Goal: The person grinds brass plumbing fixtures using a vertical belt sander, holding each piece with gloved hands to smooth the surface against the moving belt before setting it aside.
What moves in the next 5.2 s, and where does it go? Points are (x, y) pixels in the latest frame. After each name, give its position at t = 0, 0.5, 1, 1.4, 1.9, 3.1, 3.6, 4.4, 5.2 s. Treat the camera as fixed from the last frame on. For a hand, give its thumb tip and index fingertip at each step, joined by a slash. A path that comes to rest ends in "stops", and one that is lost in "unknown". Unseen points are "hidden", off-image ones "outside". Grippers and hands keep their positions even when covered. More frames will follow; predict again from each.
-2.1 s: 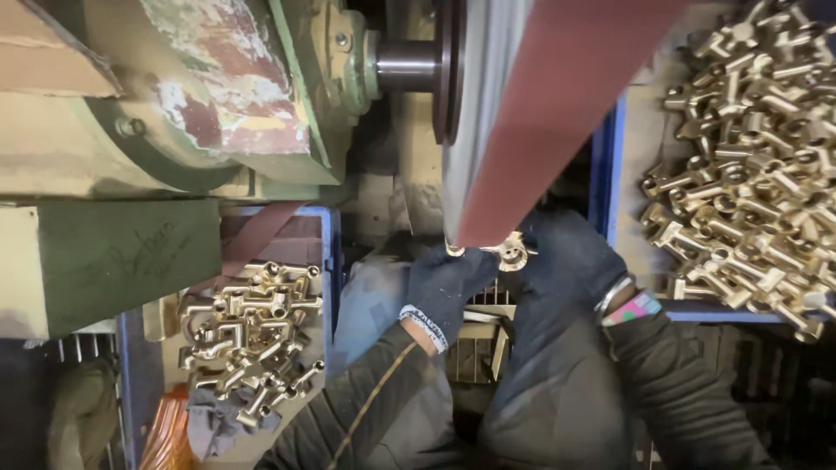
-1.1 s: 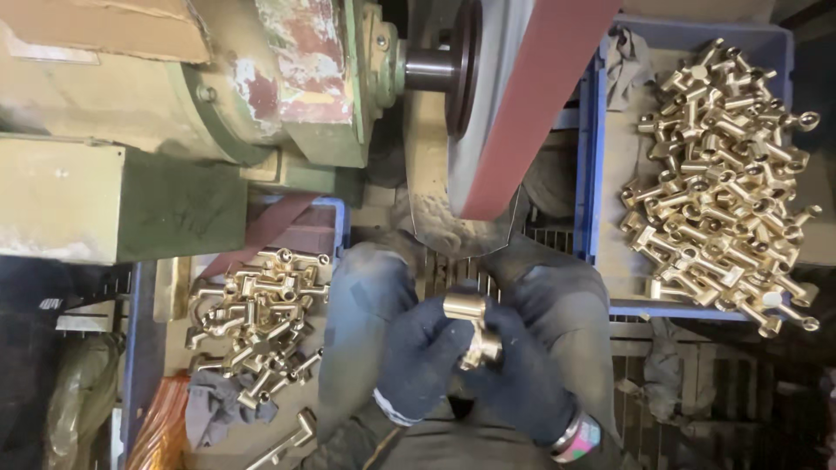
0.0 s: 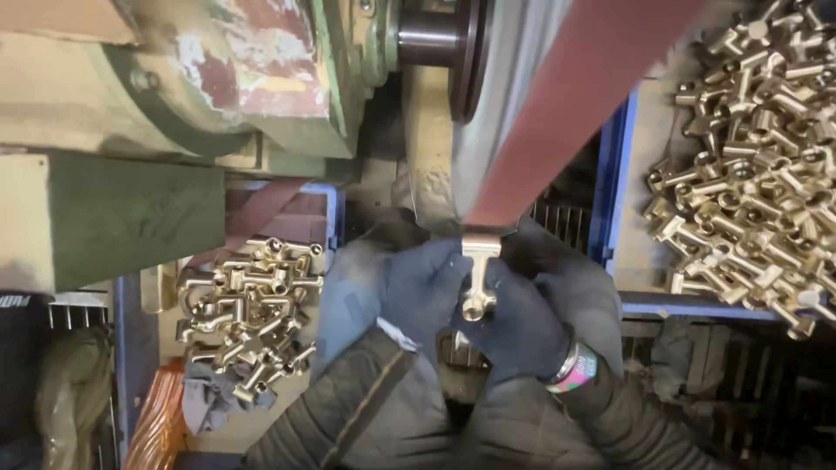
brass faucet body fixture: (477, 298) (467, 266) (490, 311) (523, 274) (522, 236) (473, 295) (468, 272) (504, 324) (431, 344)
left hand: (466, 254)/(479, 250) (452, 237)/(462, 241) (486, 302)/(492, 281) (493, 281)/(497, 266) (492, 262)/(501, 245) (462, 248)/(478, 249) (457, 234)/(466, 237) (481, 312)/(486, 295) (388, 361)/(388, 323)
right hand: (457, 319)/(455, 272) (452, 287)/(443, 256) (466, 342)/(474, 283) (522, 289)/(523, 254) (526, 246)/(517, 206) (455, 298)/(450, 272) (445, 292)/(434, 260) (510, 335)/(522, 288) (512, 357)/(522, 313)

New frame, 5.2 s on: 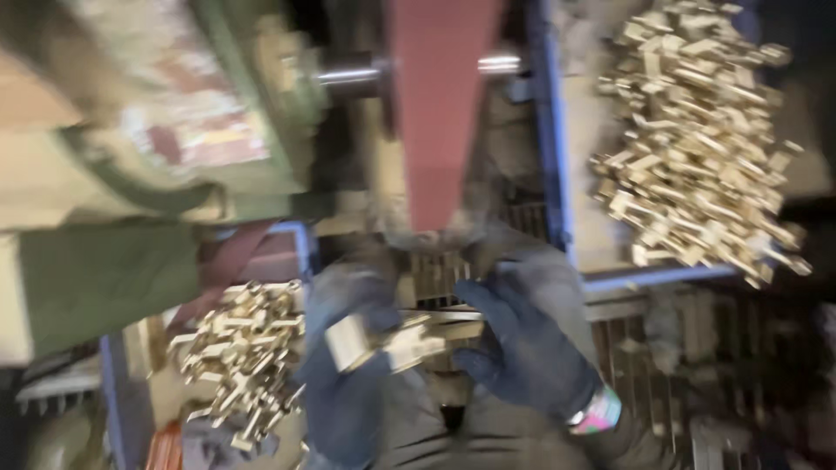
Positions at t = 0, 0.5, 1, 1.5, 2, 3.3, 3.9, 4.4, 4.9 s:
brass faucet body fixture: hidden (712, 217) (595, 350) (465, 366) (439, 290) (435, 263) (473, 300) (476, 234) (439, 288)
left hand: (368, 367)/(364, 331) (278, 339)/(275, 323) (456, 385)/(450, 337) (444, 364)/(454, 332) (426, 257)/(432, 255) (416, 237)/(429, 236) (452, 293)/(453, 285) (448, 239)/(455, 234) (426, 279)/(433, 259)
right hand: (474, 336)/(474, 293) (672, 229)/(699, 210) (600, 385)/(579, 376) (447, 383)/(438, 344) (421, 313)/(410, 271) (417, 275)/(408, 256) (475, 308)/(470, 272) (480, 245)/(477, 222) (427, 318)/(415, 284)

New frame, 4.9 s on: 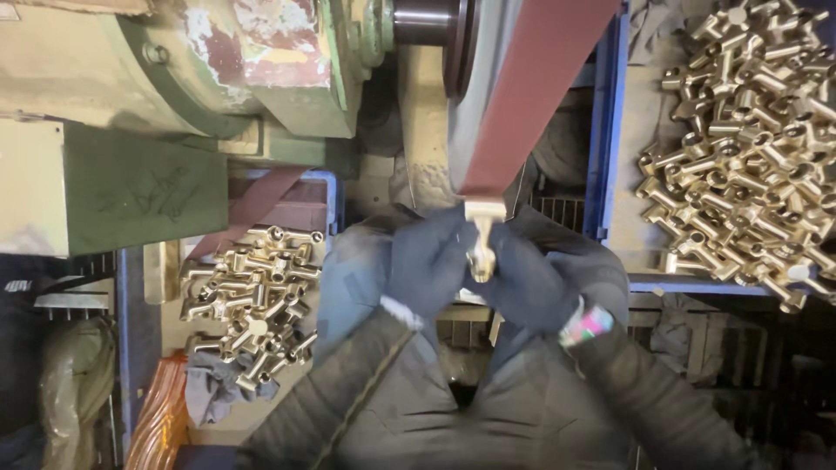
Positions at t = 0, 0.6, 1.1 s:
brass faucet body fixture: (482, 255) (476, 227) (469, 248)
left hand: (474, 241)/(484, 222) (463, 214)/(470, 215) (459, 218)/(468, 206)
right hand: (460, 285)/(454, 247) (462, 226)/(449, 222) (444, 272)/(437, 236)

